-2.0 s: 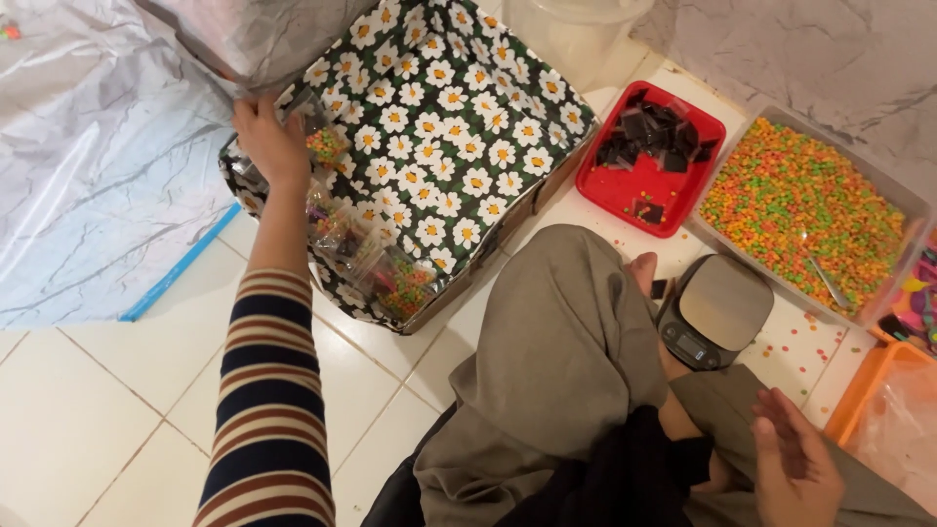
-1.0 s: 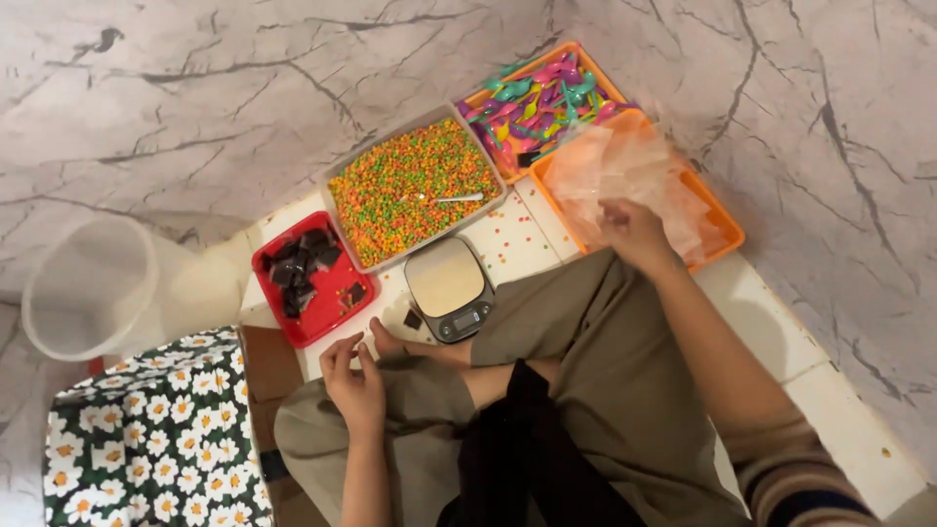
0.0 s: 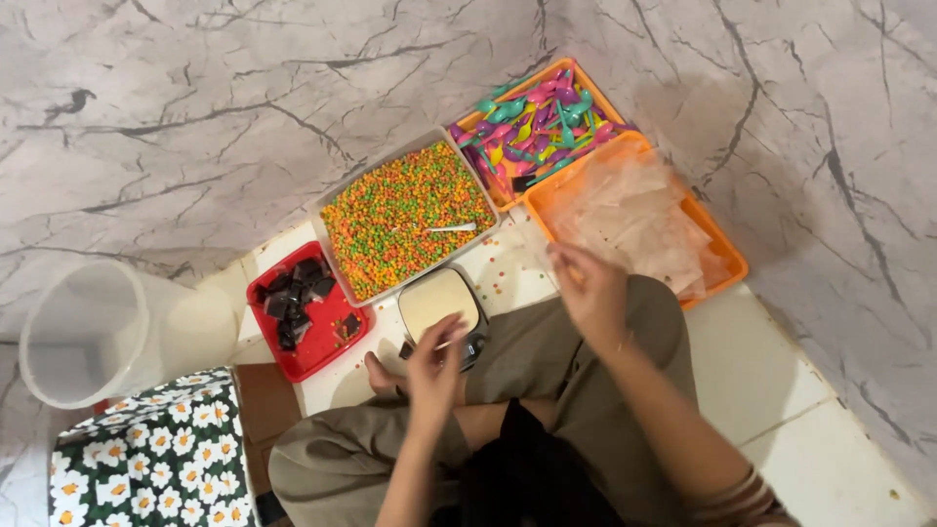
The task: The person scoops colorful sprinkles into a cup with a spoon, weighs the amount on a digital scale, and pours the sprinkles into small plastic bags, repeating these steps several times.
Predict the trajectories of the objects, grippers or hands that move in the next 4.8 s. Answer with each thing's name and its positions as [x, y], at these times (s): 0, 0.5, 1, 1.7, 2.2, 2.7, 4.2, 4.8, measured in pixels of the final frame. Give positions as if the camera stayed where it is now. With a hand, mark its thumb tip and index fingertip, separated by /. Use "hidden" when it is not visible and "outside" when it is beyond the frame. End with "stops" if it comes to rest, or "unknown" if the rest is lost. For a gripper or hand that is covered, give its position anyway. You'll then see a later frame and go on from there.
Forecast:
small clear plastic bag: [527, 246] [504, 296] [504, 304] [512, 300] [516, 269] [505, 229] [517, 224] [493, 230]
pink plastic spoon: hidden hidden hidden hidden hidden hidden [540, 153] [525, 170]
left hand: [461, 334]/[460, 314] [512, 317]/[515, 312] [525, 326]/[518, 329] [528, 328]/[506, 304] [534, 298]/[511, 237] [528, 253]/[500, 196] [538, 245]/[509, 192] [520, 245]/[477, 196]
right hand: [553, 260]/[548, 249] [515, 334]/[515, 303] [525, 342]/[521, 301] [534, 314]/[535, 306] [551, 252]/[549, 227] [543, 128]/[537, 125] [547, 133]/[549, 132] [541, 138]/[546, 129]

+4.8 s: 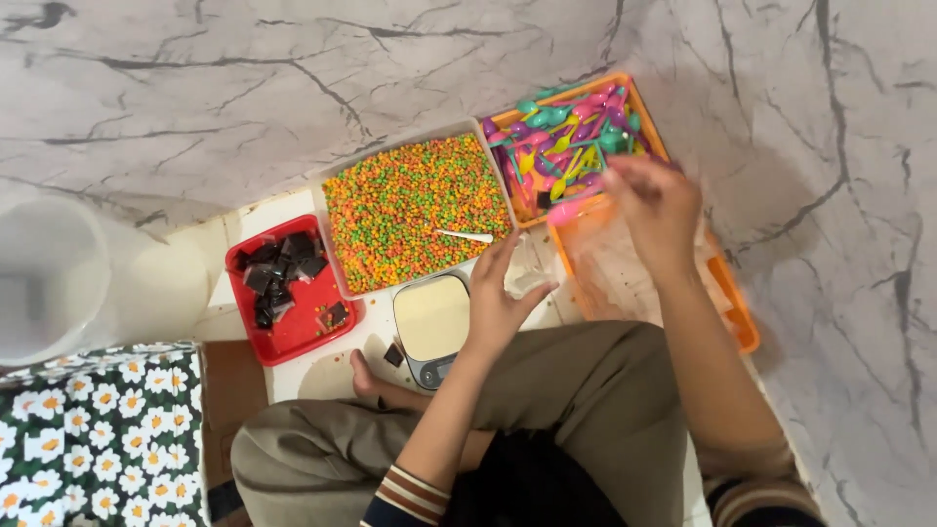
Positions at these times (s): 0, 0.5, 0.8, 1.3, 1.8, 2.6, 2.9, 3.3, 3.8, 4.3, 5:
small clear plastic bag: [530, 268] [518, 304] [438, 313] [368, 279] [357, 265] [386, 230] [397, 224] [387, 222] [384, 220] [412, 213] [388, 222]
pink plastic spoon: [577, 208] [523, 302] [438, 307] [372, 272] [360, 259] [387, 225] [399, 220] [393, 212] stops
metal spoon: [458, 234] [458, 234] [458, 234] [469, 248] [451, 220] [452, 190] [425, 172] [431, 161] [455, 187] [401, 193] [463, 208]
left hand: [556, 289]/[519, 229] [529, 344]/[502, 295] [436, 341]/[408, 316] [373, 296]/[330, 267] [361, 275]/[311, 247] [389, 242]/[344, 210] [400, 235]/[356, 203] [381, 222]/[353, 202] [388, 234]/[341, 204] [417, 229]/[373, 194] [396, 239]/[350, 205]
right hand: [604, 178]/[611, 167] [513, 324]/[508, 319] [490, 264]/[491, 255] [490, 250]/[497, 245] [482, 218]/[481, 218] [494, 164]/[490, 172] [455, 139]/[451, 154] [445, 153]/[449, 173] [493, 167]/[486, 174] [406, 180]/[402, 184] [499, 190]/[491, 193]

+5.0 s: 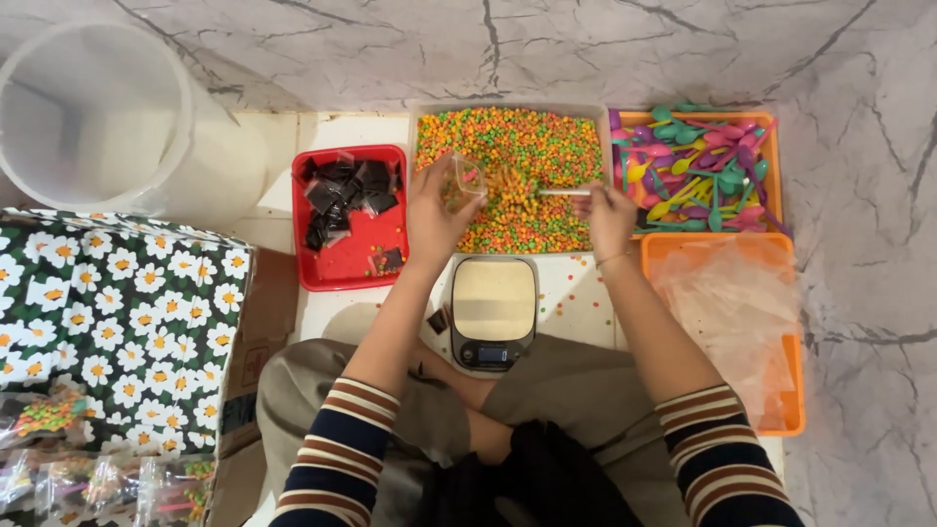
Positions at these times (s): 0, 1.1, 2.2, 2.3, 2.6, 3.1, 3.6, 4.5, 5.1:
small clear plastic bag: [464, 181] [461, 179] [446, 226] [441, 261] [465, 314] [477, 334] [486, 320] [486, 320] [495, 283]
pink plastic spoon: [470, 176] [471, 170] [457, 222] [452, 255] [468, 287] [491, 334] [500, 331] [500, 331] [512, 291]
metal spoon: [548, 192] [566, 188] [555, 222] [545, 235] [531, 223] stops
left hand: [488, 206]/[455, 155] [489, 194]/[447, 157] [465, 240]/[432, 212] [461, 274]/[428, 246] [494, 328]/[451, 290] [475, 373]/[425, 316] [369, 402]/[328, 381] [376, 403]/[351, 380] [386, 394]/[366, 369]
right hand: [596, 186]/[586, 186] [589, 179]/[580, 197] [592, 229]/[584, 234] [575, 250]/[580, 250] [470, 354]/[465, 320] [507, 335]/[505, 332] [541, 311]/[551, 292] [597, 356]/[593, 348] [530, 297]/[544, 291]

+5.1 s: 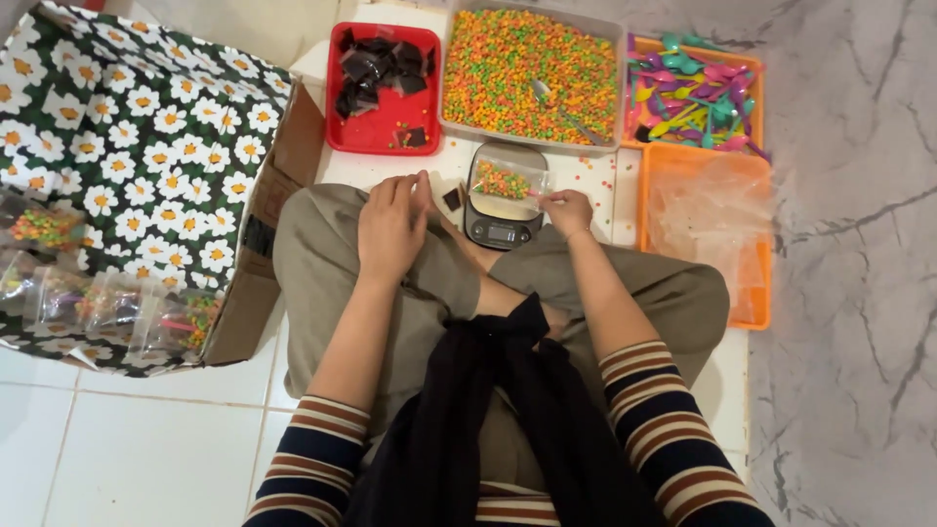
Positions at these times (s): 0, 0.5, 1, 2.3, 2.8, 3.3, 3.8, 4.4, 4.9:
small clear plastic bag: [509, 181] [465, 164] [288, 107] [286, 112] [288, 86] [365, 107] [508, 187] [595, 300] [603, 336]
pink plastic spoon: [524, 190] hidden hidden hidden hidden hidden [520, 184] [593, 279] [598, 301]
dark chocolate packet: hidden hidden hidden hidden [406, 93] [381, 57] [511, 185] [598, 298] [607, 327]
left hand: [427, 212]/[417, 180] [473, 210]/[456, 120] [321, 135]/[259, 80] [331, 143]/[270, 86] [331, 126]/[277, 70] [397, 163]/[354, 86] [528, 217]/[510, 160] [580, 274]/[581, 266] [587, 283]/[591, 279]
right hand: [538, 200]/[549, 200] [473, 180]/[478, 172] [419, 149]/[416, 151] [404, 126]/[398, 122] [414, 126]/[410, 116] [430, 106]/[424, 86] [521, 208]/[532, 210] [596, 282]/[607, 268] [596, 292]/[605, 285]

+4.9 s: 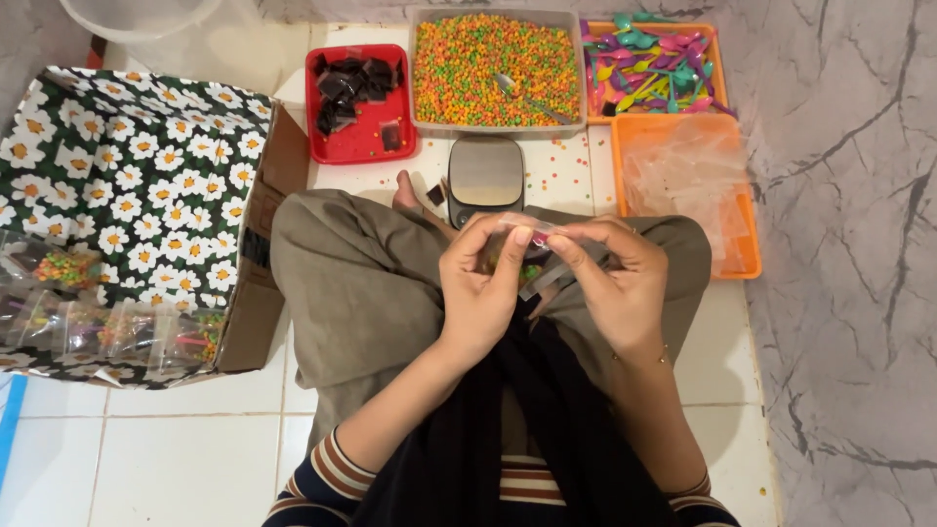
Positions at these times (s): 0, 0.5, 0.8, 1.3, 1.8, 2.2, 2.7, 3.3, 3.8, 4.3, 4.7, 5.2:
small clear plastic bag: [537, 263] [540, 272] [529, 272] [529, 272] [509, 263] [418, 253] [78, 271] [53, 288] [73, 271] stops
pink plastic spoon: [539, 239] [538, 246] [526, 241] [527, 242] [500, 238] [356, 238] hidden hidden outside hidden hidden hidden
dark chocolate packet: [534, 250] [531, 255] [525, 250] [522, 251] [494, 246] [321, 261] [31, 269] [19, 289] outside hidden hidden hidden
left hand: [533, 228]/[537, 225] [538, 239]/[543, 235] [516, 229]/[532, 228] [526, 233]/[532, 231] [518, 249]/[510, 216] [363, 226]/[365, 224] [28, 266]/outside [10, 304]/outside [240, 155]/[217, 129] [383, 169]/[382, 148] [391, 163]/[395, 152] [451, 186]/[461, 162]
right hand: [548, 240]/[555, 232] [556, 247]/[559, 239] [544, 237]/[545, 232] [543, 240]/[541, 235] [526, 244]/[524, 234] [501, 247]/[500, 199] [538, 250]/[534, 219] [534, 247]/[528, 223] [535, 236]/[531, 218] [632, 227]/[628, 217] [667, 152]/[671, 139] [688, 146]/[688, 138]

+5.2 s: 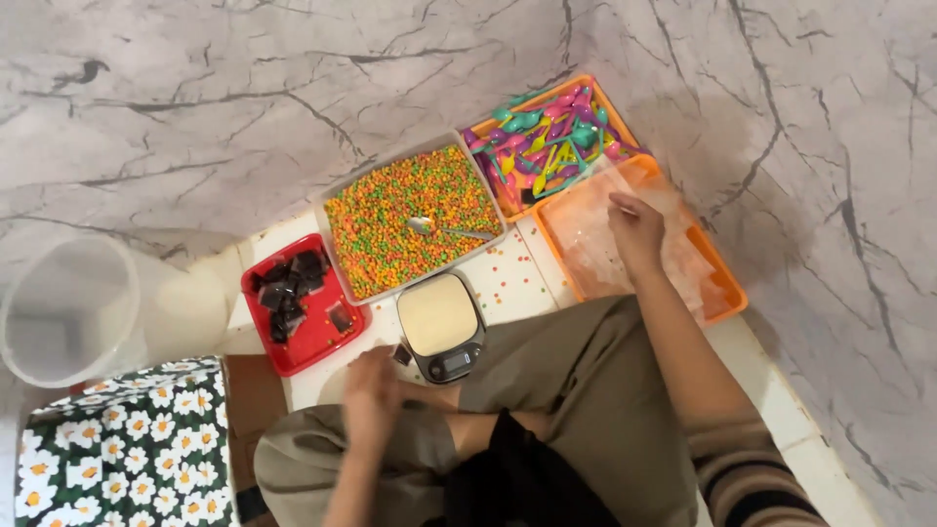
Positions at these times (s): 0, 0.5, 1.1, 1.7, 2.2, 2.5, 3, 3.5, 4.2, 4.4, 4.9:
metal spoon: [445, 230] [445, 230] [445, 230] [445, 230] [445, 230] [445, 230] [445, 230] [445, 230] [445, 230] [443, 226] [450, 212]
small clear plastic bag: [612, 190] [543, 283] [512, 311] [535, 321] [527, 275] [513, 219] [503, 213] [506, 235] [457, 285] [385, 272] [340, 235]
yellow plastic spoon: hidden hidden hidden hidden hidden hidden hidden [521, 217] [458, 285] [388, 269] [343, 235]
left hand: [391, 376]/[391, 350] [501, 299]/[502, 294] [534, 325]/[530, 321] [521, 339]/[511, 344] [542, 299]/[528, 239] [530, 242]/[510, 185] [523, 237]/[499, 181] [528, 248]/[496, 198] [474, 296]/[439, 251] [413, 279]/[370, 245] [370, 243]/[323, 210]
right hand: [614, 212]/[611, 202] [575, 279]/[577, 264] [531, 343]/[528, 313] [553, 318]/[554, 313] [547, 272]/[544, 254] [548, 154]/[539, 147] [563, 146]/[570, 152] [525, 220]/[527, 215] [498, 258]/[489, 250] [479, 229]/[474, 225] [476, 214]/[479, 211]

